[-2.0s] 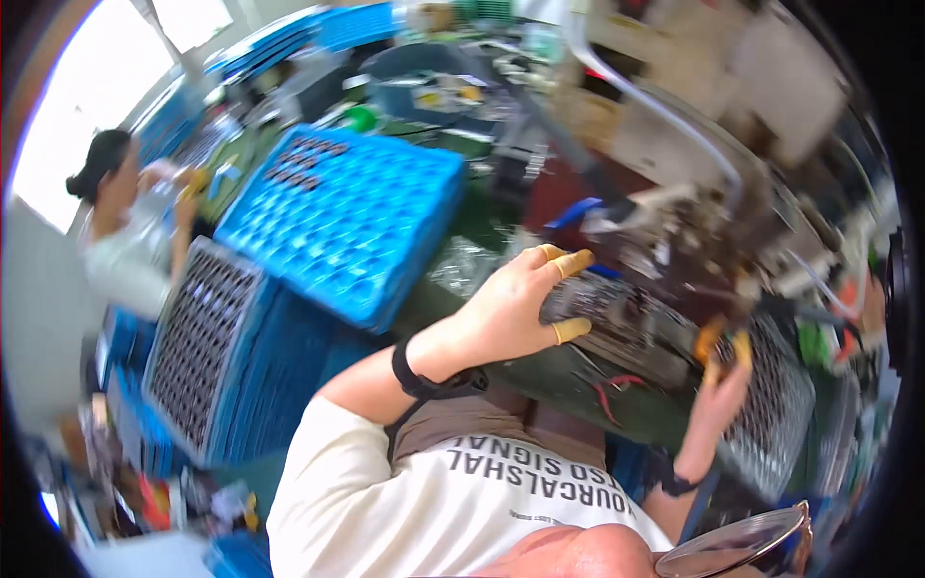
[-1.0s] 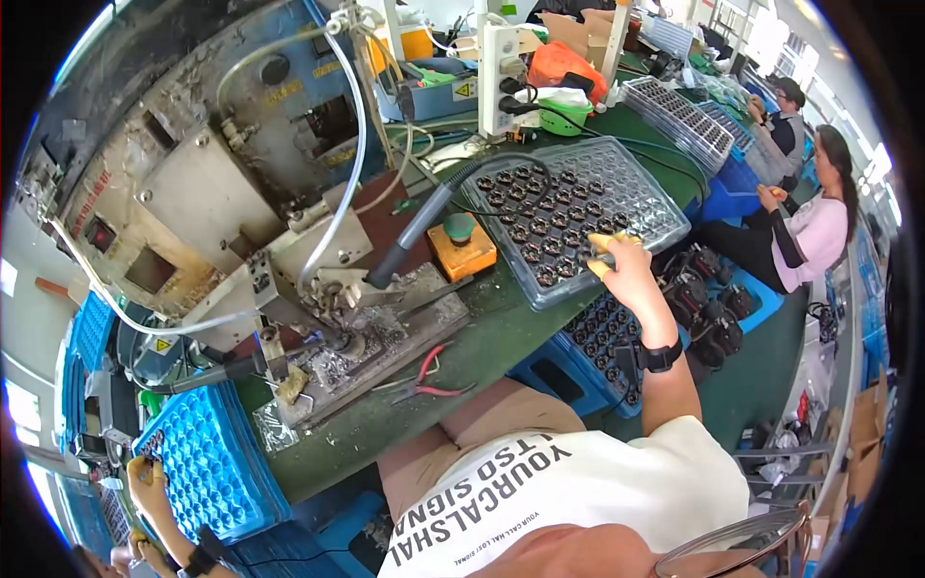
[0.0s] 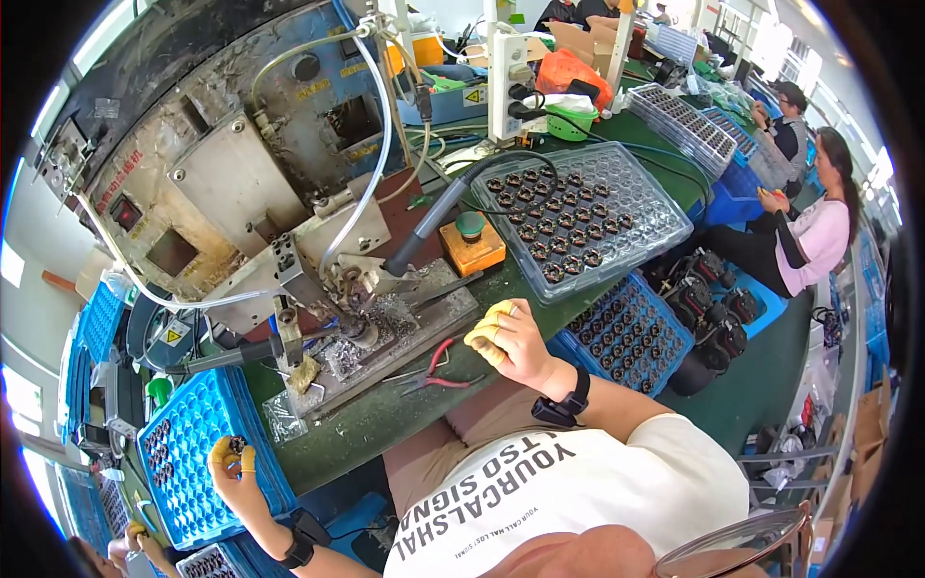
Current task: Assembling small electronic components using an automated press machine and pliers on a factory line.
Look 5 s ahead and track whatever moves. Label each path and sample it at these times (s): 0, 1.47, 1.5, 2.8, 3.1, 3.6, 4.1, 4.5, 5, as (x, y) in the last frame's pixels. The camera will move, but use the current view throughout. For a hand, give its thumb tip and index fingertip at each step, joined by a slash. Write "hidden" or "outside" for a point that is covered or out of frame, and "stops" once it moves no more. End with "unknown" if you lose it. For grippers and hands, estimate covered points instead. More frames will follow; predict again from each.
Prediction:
small black ring component: (361, 327) (361, 327) (361, 327) (452, 323) (453, 327) (453, 328) (477, 246) (582, 233) (634, 250)
small black ring component: (236, 449) (244, 443) (246, 445) (347, 324) (356, 321) stops
left hand: (247, 449)/(228, 439) (261, 447)/(241, 439) (263, 446)/(242, 438) (372, 329)/(337, 309) (382, 330)/(346, 308) (380, 332)/(345, 303) (262, 430)/(241, 407) (218, 466)/(205, 457) (214, 466)/(201, 457)
right hand: (470, 345)/(474, 337) (471, 341)/(473, 336) (472, 342)/(475, 337) (448, 335)/(460, 304) (453, 341)/(464, 308) (455, 339)/(468, 304) (476, 263)/(483, 229) (565, 251)/(572, 225) (621, 251)/(620, 240)

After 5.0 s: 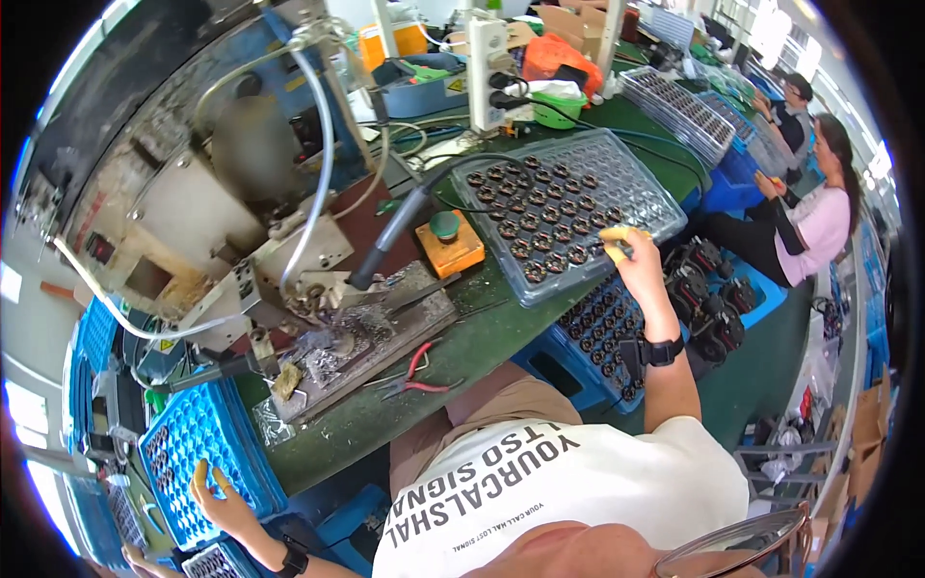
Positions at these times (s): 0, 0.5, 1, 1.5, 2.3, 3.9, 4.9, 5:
small black ring component: (619, 246) (601, 245) hidden hidden (590, 248) stops
small black ring component: (327, 321) (327, 321) (327, 321) (327, 321) (327, 321) (439, 346) (441, 341) (443, 333)
small black ring component: hidden hidden hidden (167, 456) (161, 454) (328, 336) (338, 333) (337, 332)
left hand: (211, 473)/(198, 465) (214, 499)/(199, 488) (193, 490)/(183, 483) (173, 455)/(163, 453) (178, 462)/(153, 443) (348, 328)/(311, 319) (361, 326)/(335, 315) (361, 326)/(333, 312)
right hand: (606, 244)/(605, 233) (599, 244)/(606, 239) (596, 241)/(598, 234) (476, 318)/(475, 313) (456, 323)/(456, 319) (444, 355)/(449, 322) (446, 348)/(453, 314) (448, 343)/(455, 308)

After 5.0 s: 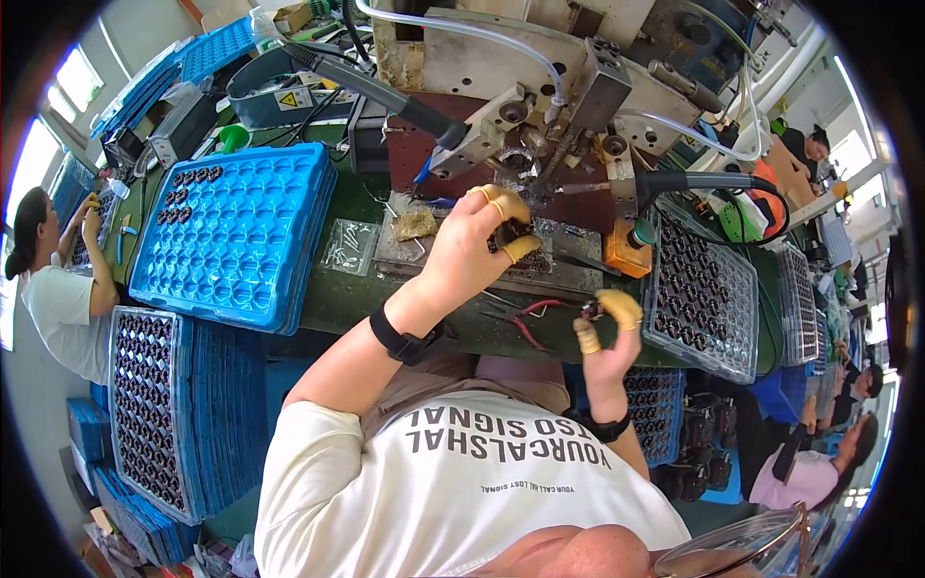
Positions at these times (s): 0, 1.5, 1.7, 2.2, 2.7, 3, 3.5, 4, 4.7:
small black ring component: (591, 311) (720, 258) (714, 251) hidden hidden hidden hidden hidden hidden
small black ring component: (512, 231) (513, 234) (513, 234) (513, 234) (513, 234) (513, 234) (513, 234) (526, 230) (611, 278)
small black ring component: (185, 214) (170, 202) (197, 232) (261, 248) (285, 260) (286, 260) (288, 257) (298, 251) (510, 220)
left hand: (530, 245)/(527, 214) (177, 201)/(175, 170) (200, 244)/(191, 208) (268, 270)/(252, 236) (305, 270)/(281, 247) (307, 271)/(283, 250) (306, 267)/(281, 246) (314, 261)/(293, 231) (518, 243)/(510, 205)
right hand: (573, 318)/(603, 299) (712, 260)/(721, 252) (710, 253)/(717, 243) (755, 263)/(762, 248) (580, 319)/(587, 299) (584, 315)/(586, 299) (583, 308)/(583, 297) (516, 246)/(543, 213) (597, 288)/(621, 270)

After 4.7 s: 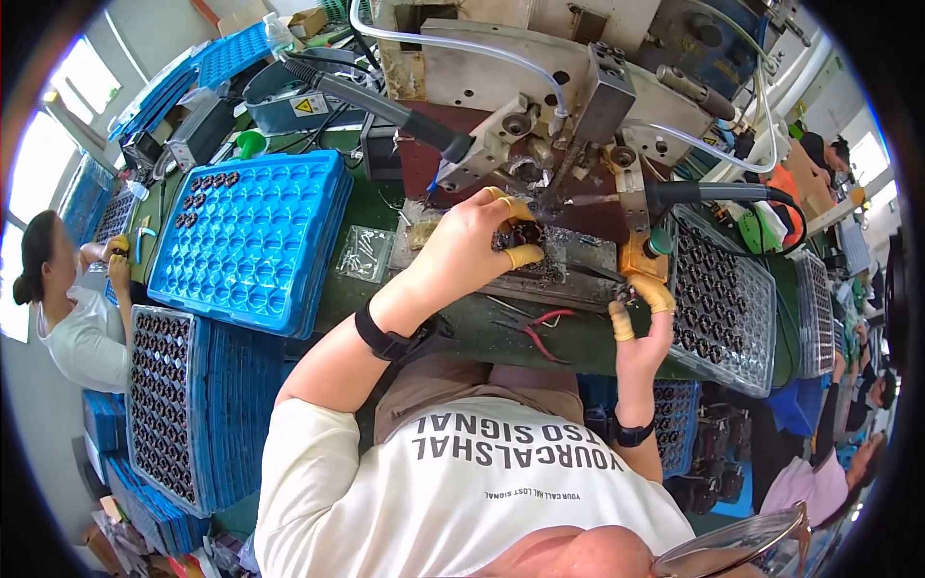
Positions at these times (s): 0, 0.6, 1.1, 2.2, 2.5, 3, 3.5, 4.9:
small black ring component: (624, 293) (662, 265) hidden hidden hidden hidden hidden hidden
small black ring component: (523, 234) (519, 252) (519, 252) (519, 252) (519, 252) (519, 252) (519, 252) (629, 297)
small black ring component: (191, 220) (198, 216) (203, 215) (282, 253) (268, 241) (254, 243) (240, 246) (525, 242)
left hand: (531, 257)/(523, 218) (233, 234)/(227, 218) (204, 215)/(197, 211) (289, 262)/(278, 239) (278, 247)/(265, 228) (266, 249)/(248, 232) (250, 254)/(232, 237) (530, 260)/(521, 218)
right hand: (610, 302)/(635, 283) (654, 268)/(675, 243) (729, 316)/(735, 306) (790, 274)/(805, 272) (784, 476)/(780, 550) (705, 423)/(712, 384) (589, 358)/(588, 348) (614, 307)/(641, 285)

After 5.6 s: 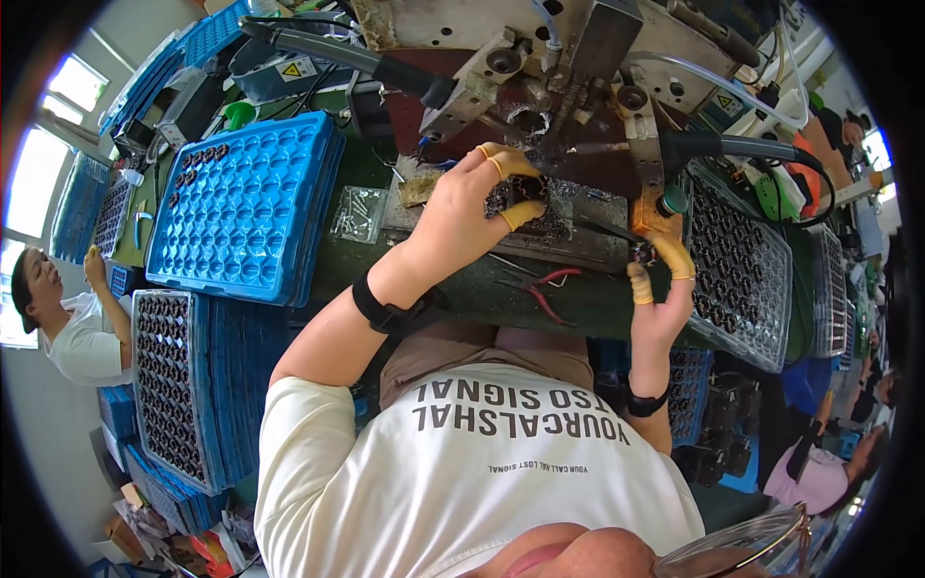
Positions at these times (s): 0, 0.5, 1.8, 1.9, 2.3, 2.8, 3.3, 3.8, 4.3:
small black ring component: (643, 253) (662, 222) (645, 229) (647, 232) (765, 256) (766, 243) hidden hidden hidden
small black ring component: (175, 201) hidden hidden hidden hidden hidden hidden (182, 195) (177, 166)
left hand: (535, 210)/(536, 175) (542, 214)/(529, 166) (322, 217)/(305, 174) (298, 218)/(282, 179) (228, 245)/(218, 225) (180, 244)/(189, 226) (177, 203)/(174, 214) (187, 198)/(181, 195) (181, 176)/(171, 154)
right hand: (625, 262)/(654, 239) (651, 231)/(673, 215) (633, 243)/(656, 218) (634, 246)/(656, 220) (758, 259)/(765, 251) (763, 240)/(770, 234) (670, 326)/(666, 308) (610, 300)/(605, 289) (596, 293)/(596, 284)

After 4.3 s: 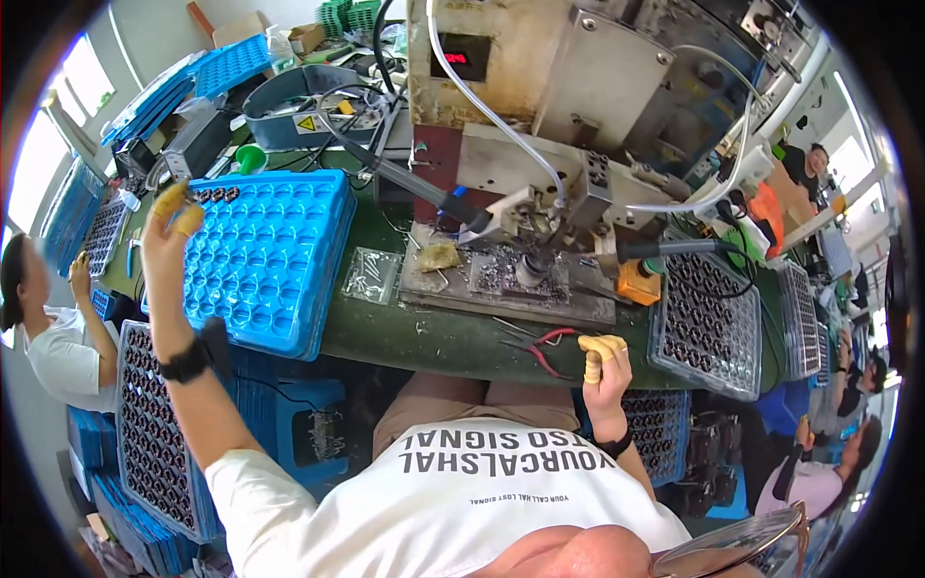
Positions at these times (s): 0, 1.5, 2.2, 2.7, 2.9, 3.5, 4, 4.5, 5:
small black ring component: (536, 262) (601, 345) (641, 285) (651, 285) (675, 321) (731, 307) hidden hidden hidden
small black ring component: (188, 201) (534, 255) (530, 266) stops
small black ring component: (187, 221) (187, 221) (187, 221) (187, 221) (187, 216) (186, 206) (171, 229) (300, 273) (300, 282)
left hand: (189, 212)/(181, 186) (541, 274)/(534, 236) (509, 293)/(496, 218) (181, 237)/(181, 227) (204, 210)/(197, 203) (179, 215)/(175, 209) (170, 236)/(163, 204) (298, 281)/(283, 255) (308, 284)/(290, 266)
right hand: (586, 348)/(585, 341) (584, 350)/(608, 332) (631, 293)/(651, 271) (650, 287)/(662, 269) (669, 333)/(676, 306) (721, 307)/(728, 295) (725, 306)/(729, 294) (574, 345)/(577, 330) (587, 340)/(590, 326)

